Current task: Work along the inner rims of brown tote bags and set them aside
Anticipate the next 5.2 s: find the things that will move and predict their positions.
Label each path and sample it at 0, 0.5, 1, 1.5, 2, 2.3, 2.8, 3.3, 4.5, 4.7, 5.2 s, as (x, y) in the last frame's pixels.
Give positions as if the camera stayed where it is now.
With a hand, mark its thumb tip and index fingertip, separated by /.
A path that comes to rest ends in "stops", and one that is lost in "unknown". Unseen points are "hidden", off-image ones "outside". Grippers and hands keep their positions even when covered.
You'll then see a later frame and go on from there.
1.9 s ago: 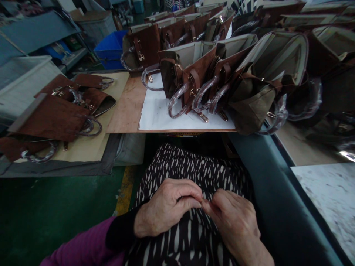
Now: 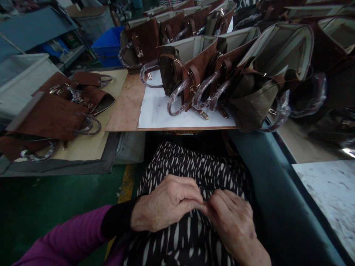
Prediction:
left hand: (207, 205)/(207, 210) (199, 208)/(200, 214) (200, 191)/(187, 204) (213, 194)/(203, 198) (213, 208)/(210, 217) (202, 204)/(201, 214) (211, 198)/(204, 215) (200, 208)/(207, 213) (201, 199)/(208, 205) (202, 199)/(207, 206) (196, 199)/(197, 205)
right hand: (205, 200)/(213, 216) (205, 199)/(214, 215) (202, 202)/(217, 217) (203, 202)/(221, 215) (204, 206)/(218, 217) (201, 202)/(212, 215) (205, 199)/(218, 216) (210, 197)/(216, 214) (201, 196)/(215, 208) (203, 194)/(214, 209) (204, 192)/(211, 209)

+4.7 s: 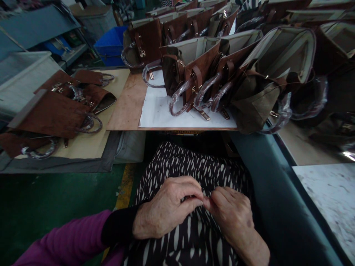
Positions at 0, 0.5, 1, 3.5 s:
left hand: (203, 199)/(207, 206) (196, 199)/(197, 204) (193, 191)/(191, 199) (153, 69)/(152, 52)
right hand: (204, 194)/(214, 209) (204, 192)/(211, 209) (200, 197)/(213, 212) (172, 111)/(177, 118)

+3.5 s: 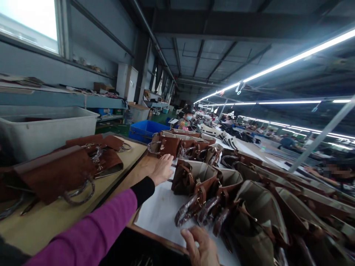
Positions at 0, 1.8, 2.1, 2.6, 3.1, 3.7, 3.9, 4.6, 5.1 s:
brown tote bag with olive sides and plastic-wrapped handles: (194, 185) (169, 203) (168, 203) (166, 207) (172, 247) outside outside outside outside
left hand: (173, 174)/(175, 163) (150, 237)/(148, 227) (142, 238)/(142, 230) outside/(144, 255) (156, 209)/(169, 192) outside outside outside outside/(181, 246)

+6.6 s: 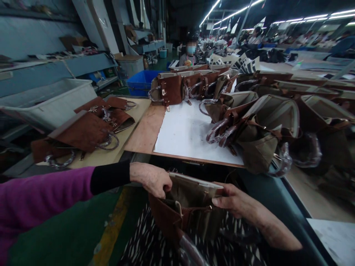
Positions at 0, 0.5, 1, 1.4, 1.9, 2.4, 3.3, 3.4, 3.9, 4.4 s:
brown tote bag with olive sides and plastic-wrapped handles: (186, 208) (182, 209) (182, 207) (180, 204) (178, 205) (176, 204) (177, 205) (177, 204) (179, 202) (179, 199)
left hand: (163, 195)/(164, 198) (170, 197)/(180, 180) (173, 191)/(176, 186) (174, 190)/(176, 185) (173, 189)/(176, 186) (173, 187)/(176, 183) (173, 184)/(174, 183) (172, 184)/(173, 183) (171, 182)/(174, 182) (164, 185)/(172, 179)
right hand: (212, 202)/(202, 193) (210, 204)/(199, 192) (208, 200)/(200, 185) (211, 192)/(208, 184) (205, 187)/(200, 185) (204, 190)/(197, 186) (202, 184)/(201, 185) (201, 183)/(204, 179) (203, 181)/(200, 177) (201, 178)/(200, 181)

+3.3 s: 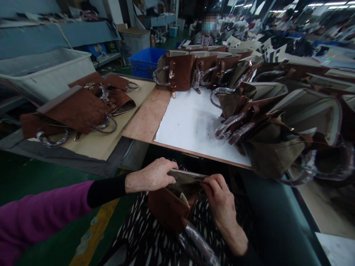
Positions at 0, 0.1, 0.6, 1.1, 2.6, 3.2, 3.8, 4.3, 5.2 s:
brown tote bag with olive sides and plastic-wrapped handles: (175, 202) (175, 200) (178, 198) (178, 196) (177, 194) (176, 193) (175, 194) (174, 195) (178, 194)
left hand: (173, 180)/(175, 178) (173, 179)/(174, 178) (172, 177)/(174, 178) (164, 179)/(173, 174) (172, 167)/(172, 171) (172, 167)/(170, 172) stops
right hand: (205, 183)/(203, 183) (204, 181)/(207, 177) (206, 179)/(203, 174) (205, 176)/(203, 178) (206, 174)/(199, 173) (195, 173)/(193, 173) (187, 170)/(186, 169) (181, 168)/(182, 173) (206, 171)/(201, 174)

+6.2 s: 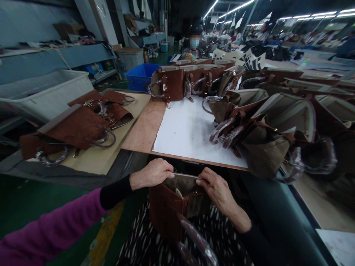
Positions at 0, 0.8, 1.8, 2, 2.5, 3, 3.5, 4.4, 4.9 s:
brown tote bag with olive sides and plastic-wrapped handles: (177, 203) (197, 204) (168, 220) (167, 219) (160, 223) (161, 222) (160, 222) (162, 218) (169, 215)
left hand: (173, 175)/(168, 180) (170, 193)/(164, 164) (140, 200)/(151, 189) (145, 208)/(156, 196) (151, 202)/(158, 192) (156, 194)/(158, 189) (156, 187)/(158, 192) (163, 187)/(163, 187) (168, 188)/(166, 187)
right hand: (198, 180)/(199, 186) (196, 169)/(195, 173) (204, 196)/(209, 202) (200, 196)/(192, 182) (177, 188)/(170, 182) (172, 183)/(170, 184) (171, 181)/(171, 184) (170, 180)/(172, 183) (190, 190)/(183, 184)

